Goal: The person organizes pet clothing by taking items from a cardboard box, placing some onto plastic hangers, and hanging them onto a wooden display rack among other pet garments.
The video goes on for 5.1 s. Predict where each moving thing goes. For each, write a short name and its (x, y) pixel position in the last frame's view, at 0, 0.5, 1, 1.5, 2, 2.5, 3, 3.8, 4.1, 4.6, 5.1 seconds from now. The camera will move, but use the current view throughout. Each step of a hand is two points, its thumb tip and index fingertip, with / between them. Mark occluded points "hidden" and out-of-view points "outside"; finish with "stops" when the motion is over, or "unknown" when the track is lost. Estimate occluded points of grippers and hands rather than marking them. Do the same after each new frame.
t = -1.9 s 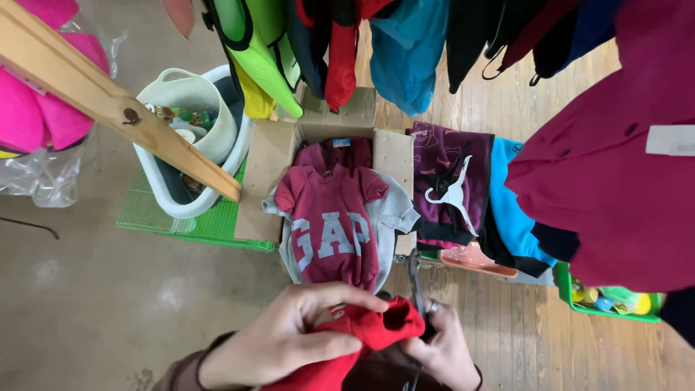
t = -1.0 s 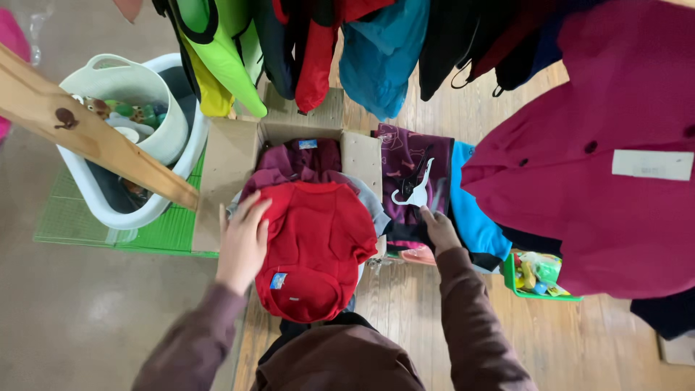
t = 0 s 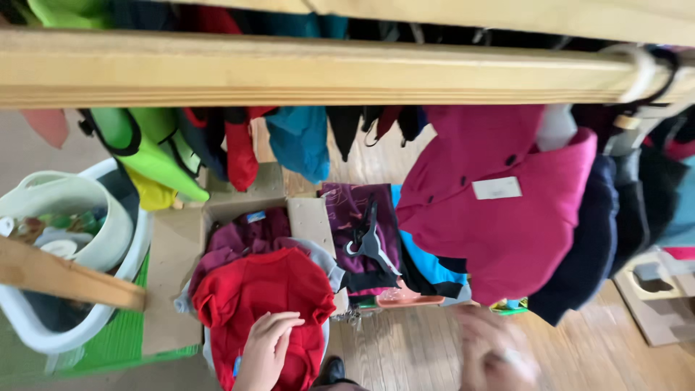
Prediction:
pink buttoned pet shirt: (494, 201) (470, 199) (470, 202) (478, 196) (476, 205) (385, 242) (346, 311) (338, 326) (347, 332) (341, 342) (333, 335)
white plastic hanger: (559, 122) (559, 122) (549, 125) (552, 123) (542, 123) (383, 198) (315, 298) (285, 323) (301, 341) (293, 336) (301, 314)
left hand: (287, 329)/(302, 322) (289, 332)/(302, 326) (262, 337)/(275, 336) (255, 327)/(269, 324) (266, 325)/(277, 319) (278, 322)/(284, 302) (300, 333)/(298, 322) (269, 343)/(273, 324) (283, 365)/(283, 354) (273, 355)/(281, 342) (270, 345)/(272, 332)
right hand: (476, 320)/(460, 317) (541, 192)/(571, 139) (565, 187)/(570, 140) (558, 168)/(575, 149) (559, 165)/(566, 132) (421, 228)/(414, 213) (370, 305)/(363, 299) (373, 314)/(382, 312) (385, 316)/(383, 308) (381, 298)/(379, 305) (361, 284)/(355, 284)

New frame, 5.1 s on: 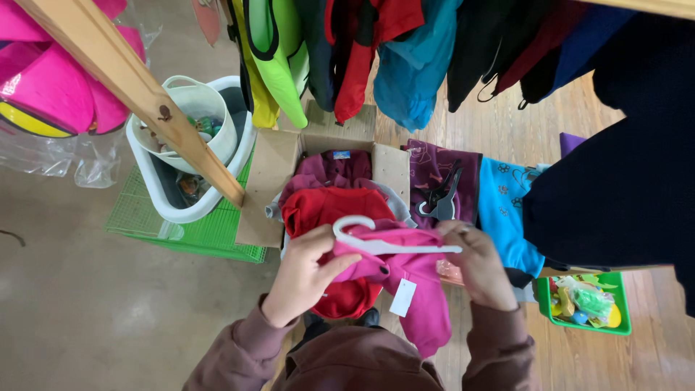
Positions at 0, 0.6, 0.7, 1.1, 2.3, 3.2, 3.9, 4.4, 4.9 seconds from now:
pink buttoned pet shirt: (404, 274) (398, 262) (394, 261) (376, 248) (339, 224) (336, 220) stops
white plastic hanger: (380, 245) (431, 202) (447, 196) (520, 270) (419, 195) (447, 208) stops
navy pet shirt: (624, 179) (624, 179) (624, 179) (624, 179) (624, 179) (624, 179) (624, 179) (688, 164) (670, 174)
left hand: (358, 257)/(360, 248) (392, 239)/(405, 197) (381, 229)/(394, 198) (359, 236)/(380, 221) (292, 195)/(294, 182) (357, 283)/(364, 274) (359, 271)/(367, 265) (358, 266)/(367, 260) (362, 261)/(370, 257)
right hand: (443, 236)/(437, 234) (436, 202)/(421, 207) (468, 196)/(445, 192) (536, 265)/(522, 276) (398, 200)/(399, 200) (445, 200)/(439, 192) (634, 272)/(632, 271) outside outside

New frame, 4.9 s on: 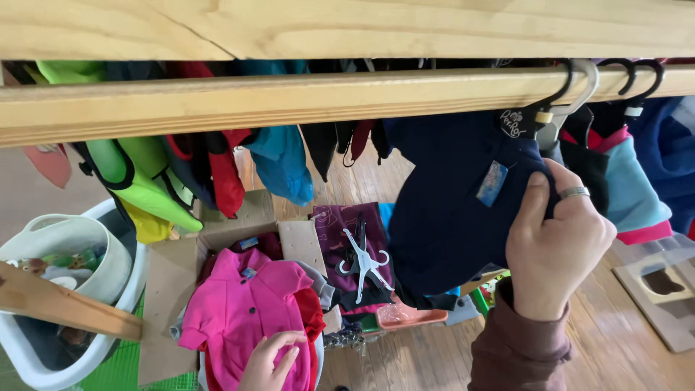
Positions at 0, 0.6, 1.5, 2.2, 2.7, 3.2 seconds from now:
navy pet shirt: (472, 201) (470, 192) (449, 183) (431, 186) (340, 359) (295, 363)
black plastic hanger: (532, 117) (531, 119) (543, 109) (504, 174) (315, 321) (262, 321)
left hand: (296, 348)/(305, 339) (300, 356)/(307, 346) (284, 357)/(291, 350) (273, 353)/(280, 348) (325, 335)/(325, 321) (266, 331)/(255, 352)
right hand: (545, 175)/(544, 163) (539, 99)/(551, 117) (571, 60)/(577, 98) (524, 158)/(508, 185) (314, 310)/(319, 311) (324, 316)/(314, 310)

